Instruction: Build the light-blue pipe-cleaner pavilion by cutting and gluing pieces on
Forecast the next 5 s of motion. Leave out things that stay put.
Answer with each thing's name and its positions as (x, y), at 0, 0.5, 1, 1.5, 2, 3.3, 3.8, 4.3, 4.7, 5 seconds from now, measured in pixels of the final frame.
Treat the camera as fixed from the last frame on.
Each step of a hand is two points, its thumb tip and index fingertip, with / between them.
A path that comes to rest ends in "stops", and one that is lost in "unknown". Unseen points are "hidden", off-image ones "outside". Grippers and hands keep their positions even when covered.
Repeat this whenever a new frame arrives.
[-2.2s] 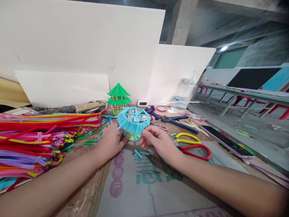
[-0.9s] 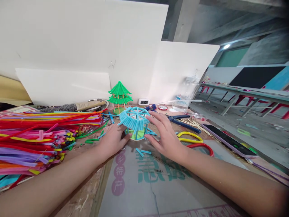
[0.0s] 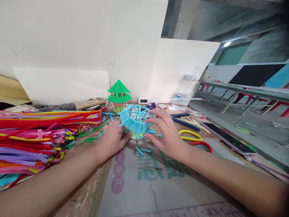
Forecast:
clear plastic water bottle: (187, 91) (187, 91) (187, 91) (187, 91) (187, 91) (189, 89) (205, 92) (275, 106) hidden (113, 143)
white bottle lid with loop: (191, 77) (191, 77) (191, 77) (191, 77) (191, 77) (193, 78) (217, 69) outside (153, 38) (134, 91)
left hand: (131, 133)/(131, 129) (131, 134)/(131, 129) (130, 133)/(131, 130) (130, 133)/(130, 130) (130, 133)/(130, 128) (131, 135)/(129, 127) (128, 133)/(129, 124) (109, 132)/(112, 140) unknown
right hand: (145, 134)/(146, 122) (145, 134)/(145, 123) (148, 136)/(143, 124) (150, 137)/(146, 130) (148, 140)/(144, 136) (185, 90)/(191, 87) unknown

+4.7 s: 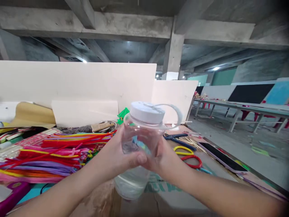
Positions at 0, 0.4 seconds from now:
clear plastic water bottle: (139, 154) (128, 155)
white bottle lid with loop: (147, 112) (138, 124)
left hand: (150, 156)/(143, 124) (144, 147)/(141, 127)
right hand: (137, 162)/(133, 129) (142, 156)/(134, 143)

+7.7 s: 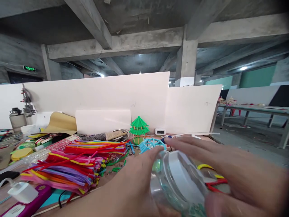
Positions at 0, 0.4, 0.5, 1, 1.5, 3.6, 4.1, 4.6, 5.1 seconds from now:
light-blue pipe-cleaner pavilion: (152, 145) (152, 145) (152, 145) (152, 145) (152, 145) (152, 145) (152, 145) (162, 142) (157, 151)
clear plastic water bottle: (172, 184) (163, 170) (162, 167) (167, 175) (162, 171) (234, 122) (216, 123) (203, 124) (199, 129)
white bottle lid with loop: hidden hidden hidden (180, 167) (172, 164) (246, 104) (222, 110) (206, 114) (203, 115)
left hand: outside/(170, 148) (170, 202)/(162, 142) (169, 200)/(161, 140) (175, 212)/(162, 145) (172, 199)/(161, 140) (138, 157)/(138, 159) (144, 163)/(143, 163) (148, 168)/(147, 167) (147, 167)/(145, 170)

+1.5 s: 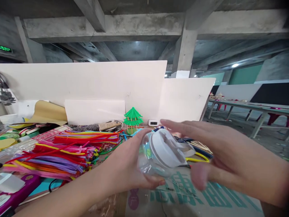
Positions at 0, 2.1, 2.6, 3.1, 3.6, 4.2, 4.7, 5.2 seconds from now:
light-blue pipe-cleaner pavilion: (143, 131) (143, 131) (143, 131) (157, 129) (151, 138) (149, 144) (149, 142) (146, 141)
clear plastic water bottle: (156, 157) (223, 113) (207, 114) (195, 116) (191, 119) stops
white bottle lid with loop: (167, 149) (236, 96) (214, 101) (198, 105) (196, 107) stops
dark blue hot glue gun: (160, 131) (160, 131) (160, 131) (160, 131) (160, 131) (160, 131) (160, 131) (173, 123)
left hand: (163, 181)/(155, 128) (132, 145)/(131, 147) (138, 151)/(137, 151) (141, 155)/(140, 154) stops
right hand: (181, 176)/(162, 126) (215, 111)/(232, 106) unknown

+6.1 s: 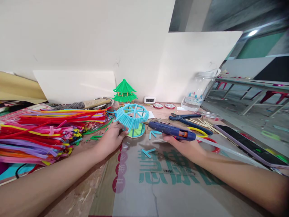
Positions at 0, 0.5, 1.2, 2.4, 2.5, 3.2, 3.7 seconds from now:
left hand: (128, 130)/(125, 134) (127, 130)/(126, 132) (128, 130)/(129, 129) stops

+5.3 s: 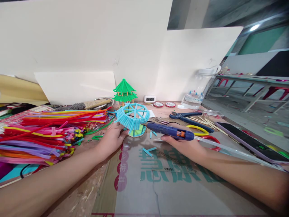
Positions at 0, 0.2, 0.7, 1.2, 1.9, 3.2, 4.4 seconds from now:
dark blue hot glue gun: hidden (170, 130) (171, 130) (172, 129) hidden (157, 99) (152, 105)
left hand: (128, 131)/(126, 134) (128, 131)/(128, 132) (128, 130)/(130, 129) (127, 131)/(130, 129) (128, 131)/(127, 133) (128, 130)/(128, 130) (129, 130)/(129, 130)

